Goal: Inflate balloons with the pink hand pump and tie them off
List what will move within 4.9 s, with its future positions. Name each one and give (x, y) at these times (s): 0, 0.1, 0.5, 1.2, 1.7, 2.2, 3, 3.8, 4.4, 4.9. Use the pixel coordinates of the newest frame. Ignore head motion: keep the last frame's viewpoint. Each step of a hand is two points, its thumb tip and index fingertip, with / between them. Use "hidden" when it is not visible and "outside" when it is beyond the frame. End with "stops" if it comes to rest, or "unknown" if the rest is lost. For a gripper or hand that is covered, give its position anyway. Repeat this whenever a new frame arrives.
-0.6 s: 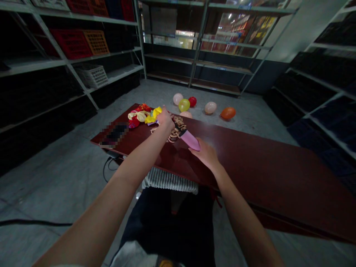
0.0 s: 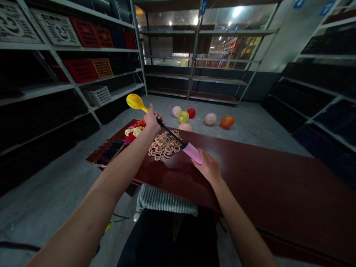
pink hand pump: (190, 151) (192, 151) (197, 150) (191, 152) (193, 152) (196, 150) (190, 152) (198, 150) (191, 153) (196, 149)
yellow Hello Kitty balloon: (135, 102) (139, 103) (160, 113) (145, 119) (133, 108) (158, 114) (134, 111) (165, 114) (137, 109) (140, 95)
left hand: (149, 102)/(153, 114) (151, 102)/(156, 114) (174, 116)/(177, 127) (155, 117)/(162, 127) (145, 108)/(152, 119) (172, 117)/(176, 130) (151, 112)/(154, 121) (178, 121)/(180, 131) (155, 114)/(155, 122) (159, 101)/(162, 112)

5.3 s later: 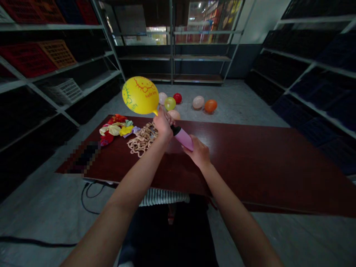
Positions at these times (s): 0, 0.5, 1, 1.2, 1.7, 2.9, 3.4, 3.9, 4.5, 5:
pink hand pump: (182, 137) (176, 142) (178, 141) (180, 138) (181, 137) (182, 136) (180, 138) (174, 144) (178, 140) (177, 140)
yellow Hello Kitty balloon: (141, 95) (109, 104) (77, 83) (92, 82) (133, 98) (108, 74) (127, 100) (92, 109) (86, 85) (130, 109)
left hand: (159, 103)/(163, 116) (133, 107)/(137, 119) (111, 92)/(118, 105) (125, 87)/(132, 100) (156, 105)/(161, 117) (137, 86)/(145, 100) (151, 107)/(157, 118) (119, 107)/(127, 118) (121, 98)/(129, 108) (150, 113)/(153, 124)
right hand: (183, 145)/(188, 136) (179, 149)/(182, 139) (180, 148)/(183, 138) (182, 146)/(186, 136) (182, 145)/(186, 134) (186, 146)/(188, 137) (184, 145)/(186, 137) (183, 149)/(183, 143) (185, 148)/(185, 139) (184, 148)/(185, 139)

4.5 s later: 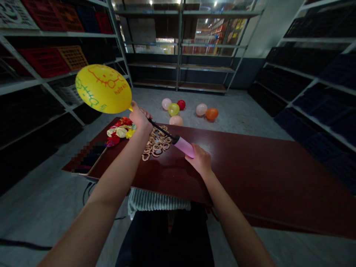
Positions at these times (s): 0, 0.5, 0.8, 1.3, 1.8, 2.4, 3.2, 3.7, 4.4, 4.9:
yellow Hello Kitty balloon: (103, 89) (140, 113) (120, 120) (102, 99) (139, 107) (101, 106) (141, 100) (126, 97) (99, 90) (140, 104)
left hand: (133, 102)/(139, 112) (158, 118)/(161, 129) (144, 116)/(149, 128) (128, 105)/(133, 113) (160, 115)/(164, 122) (131, 112)/(134, 118) (162, 111)/(166, 120) unknown

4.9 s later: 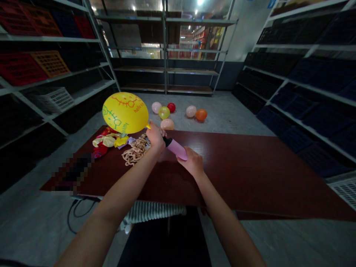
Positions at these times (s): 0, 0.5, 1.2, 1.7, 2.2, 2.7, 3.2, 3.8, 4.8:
pink hand pump: (176, 148) (171, 152) (174, 152) (175, 152) (171, 154) (174, 152) (172, 152) (169, 155) (168, 156)
yellow Hello Kitty balloon: (126, 113) (106, 111) (71, 107) (121, 121) (91, 122) (81, 110) (68, 113) (50, 117) (91, 132)
right hand: (179, 156)/(182, 149) (176, 159)/(178, 153) (180, 158)/(182, 151) (179, 158)/(182, 150) (176, 159)/(178, 152) (178, 158)/(181, 150) (175, 159)/(179, 151) (175, 160)/(178, 152) (173, 161)/(177, 152)

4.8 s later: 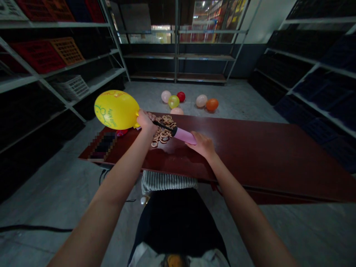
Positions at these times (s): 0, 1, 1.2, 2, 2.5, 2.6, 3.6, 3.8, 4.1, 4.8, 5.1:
pink hand pump: (183, 136) (190, 132) (185, 135) (189, 133) (188, 132) (186, 134) (190, 132) (191, 132) (187, 134) (184, 134) (189, 132)
yellow Hello Kitty balloon: (117, 110) (141, 94) (133, 93) (92, 89) (140, 88) (135, 100) (106, 56) (132, 83) (140, 106) (93, 93) (100, 86)
left hand: (145, 109)/(144, 117) (166, 105)/(169, 115) unknown

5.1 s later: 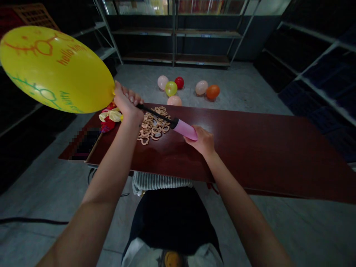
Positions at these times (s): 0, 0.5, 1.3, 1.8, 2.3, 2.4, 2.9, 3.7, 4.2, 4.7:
pink hand pump: (184, 129) (183, 128) (182, 130) (187, 126) (179, 131) (178, 132) (183, 128) (180, 131) (177, 134) (187, 127)
yellow Hello Kitty balloon: (57, 70) (119, 98) (31, 47) (124, 74) (103, 99) (98, 99) (48, 38) (98, 85) (50, 91) (86, 51)
left hand: (116, 82)/(124, 96) (155, 98)/(158, 110) (104, 67)/(113, 86) (160, 90)/(164, 103) (143, 100)/(144, 110) (136, 98)/(136, 109) (112, 62)/(118, 79) (148, 98)/(151, 110) (107, 90)/(111, 105) (138, 75)/(147, 94)

